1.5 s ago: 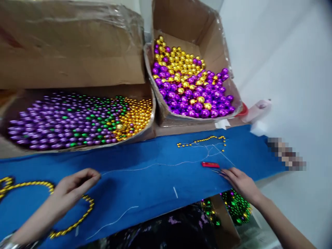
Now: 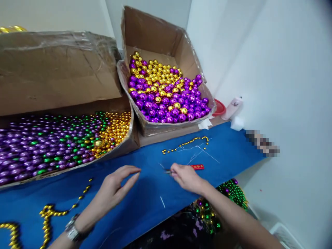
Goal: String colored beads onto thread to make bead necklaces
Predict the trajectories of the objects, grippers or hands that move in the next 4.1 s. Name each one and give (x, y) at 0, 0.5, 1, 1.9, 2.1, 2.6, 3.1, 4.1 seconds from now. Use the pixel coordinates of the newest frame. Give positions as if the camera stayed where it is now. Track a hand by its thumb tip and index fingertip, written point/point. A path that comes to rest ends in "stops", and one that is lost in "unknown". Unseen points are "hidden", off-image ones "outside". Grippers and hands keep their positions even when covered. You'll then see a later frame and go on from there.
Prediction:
pink thread snips: (172, 172) (297, 198) (252, 206) (232, 166) (230, 164) (234, 169) stops
left hand: (138, 177)/(143, 171) (224, 182)/(223, 185) (238, 190)/(235, 193) (229, 181)/(228, 184) (214, 175)/(212, 175) (198, 171)/(196, 169) (192, 168)/(190, 166) (177, 164)/(174, 162)
right hand: (172, 177)/(172, 175) (284, 196)/(277, 200) (262, 206)/(254, 199) (233, 167)/(233, 162) (231, 165)/(231, 160) (201, 216)/(199, 210) (223, 218)/(222, 211) (212, 194)/(207, 190)

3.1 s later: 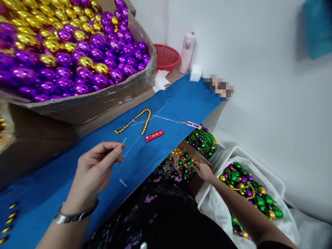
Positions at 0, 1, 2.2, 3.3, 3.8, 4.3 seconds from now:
short gold bead strand on white thread: (139, 115) (133, 117) (125, 118) stops
long beading needle: (168, 119) (168, 119) (163, 154) (146, 174) stops
left hand: (122, 150)/(121, 148) (96, 154)/(96, 153) (106, 162)/(113, 161) (105, 164)/(114, 165) stops
right hand: (190, 168)/(189, 163) (170, 159)/(166, 156) (137, 156)/(136, 155) (120, 170)/(107, 171) stops

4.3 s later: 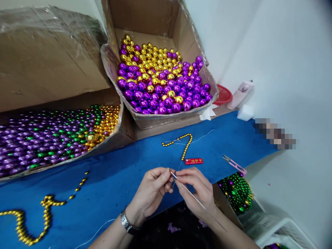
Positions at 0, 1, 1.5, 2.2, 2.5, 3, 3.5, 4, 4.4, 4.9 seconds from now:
short gold bead strand on white thread: (185, 136) (185, 136) (184, 131) (193, 132) stops
long beading needle: (199, 201) (201, 173) (220, 67) (168, 108) (149, 122) (119, 145) (106, 150) (109, 150) (115, 149) (115, 148)
small green bead: hidden hidden hidden hidden hidden hidden (76, 138) (78, 137) (128, 157) (128, 153)
left hand: (172, 172)/(175, 174) (164, 160)/(163, 165) (147, 161)/(147, 165) (67, 145)/(78, 147) (53, 144)/(59, 146) (75, 133)/(79, 133) (71, 137)/(76, 133) (75, 137)/(77, 134) (88, 142)/(95, 137) (84, 134)/(93, 130)
right hand: (179, 183)/(176, 182) (183, 175)/(182, 177) (217, 64)/(221, 66) unknown

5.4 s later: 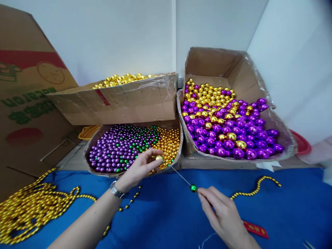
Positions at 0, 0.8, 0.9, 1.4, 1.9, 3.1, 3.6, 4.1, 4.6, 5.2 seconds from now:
long beading needle: (184, 179) (198, 182) (201, 180) (205, 173) (198, 178) (192, 179) (194, 180) (190, 175) (187, 177) (194, 192)
small green bead: (193, 188) (212, 194) (216, 192) (218, 186) (208, 188) (203, 194) (204, 193) (201, 187) (199, 190) (198, 194)
medium gold bead: (159, 159) (152, 161) stops
large gold bead: hidden hidden (231, 130) (187, 149) (188, 162) (197, 184) (196, 184) (192, 179) (189, 181) (192, 190)
small purple bead: hidden hidden hidden hidden hidden hidden hidden (170, 150) (173, 160) (186, 186)
left hand: (161, 161)/(163, 154) (245, 136)/(239, 134) (240, 133)/(238, 131) (187, 145)/(189, 142) (194, 167)/(189, 152) (149, 150)/(151, 151) (165, 153)/(162, 152) (171, 148)/(174, 149) (174, 160)/(175, 156) (186, 184)/(187, 184)
right hand: (202, 199)/(195, 193) (219, 201)/(213, 200) (222, 201)/(215, 199) (225, 199)/(218, 193) (217, 200)/(210, 195) (210, 208)/(206, 199) (211, 204)/(206, 198) (208, 199)/(202, 194) (208, 201)/(201, 197) (204, 198)/(200, 196)

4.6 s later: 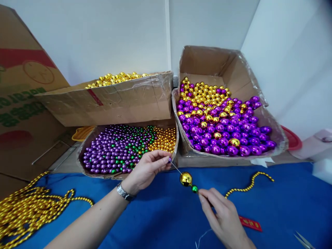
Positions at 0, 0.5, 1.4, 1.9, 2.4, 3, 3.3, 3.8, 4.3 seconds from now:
long beading needle: (183, 176) (191, 191) hidden hidden (159, 200) (157, 203) (158, 206) (163, 210) (163, 211)
small green bead: (195, 189) (194, 192) hidden hidden hidden hidden (198, 208) stops
large gold bead: (186, 180) (188, 189) (199, 208) stops
small purple bead: (170, 160) (183, 185) (190, 217) stops
large shiny green bead: hidden hidden hidden outside (74, 225) (126, 195) (133, 202) (142, 208) (140, 208)
left hand: (169, 159)/(170, 156) (182, 182)/(183, 183) outside outside (48, 227)/(75, 204) (118, 193)/(130, 186) (134, 206)/(138, 187) (144, 218)/(146, 190) (143, 218)/(146, 189)

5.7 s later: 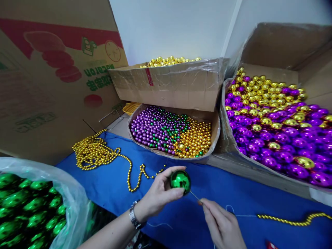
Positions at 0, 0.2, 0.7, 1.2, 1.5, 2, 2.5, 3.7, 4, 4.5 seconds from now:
long beading needle: (193, 194) (192, 196) (198, 187) (193, 186) (196, 191) (201, 186) (196, 195) (200, 196) (201, 198) (204, 201)
large shiny green bead: (180, 183) (179, 182) (167, 166) (172, 171) (180, 178) (177, 174) (172, 168) (187, 182) (190, 184) (191, 189)
left hand: (184, 191)/(185, 170) (182, 187)/(186, 169) (175, 176)/(171, 157) (174, 178)/(176, 158) (172, 187)/(190, 176) (183, 185)/(179, 162) (168, 163)/(176, 161) (185, 187)/(187, 169) (188, 191)/(189, 171) (189, 201)/(192, 173)
right hand: (207, 211)/(198, 203) (206, 212)/(197, 205) (219, 211)/(211, 201) (221, 210)/(211, 199) (224, 204)/(209, 196) (227, 211)/(218, 198) (221, 220)/(211, 212) (213, 215)/(205, 206) stops

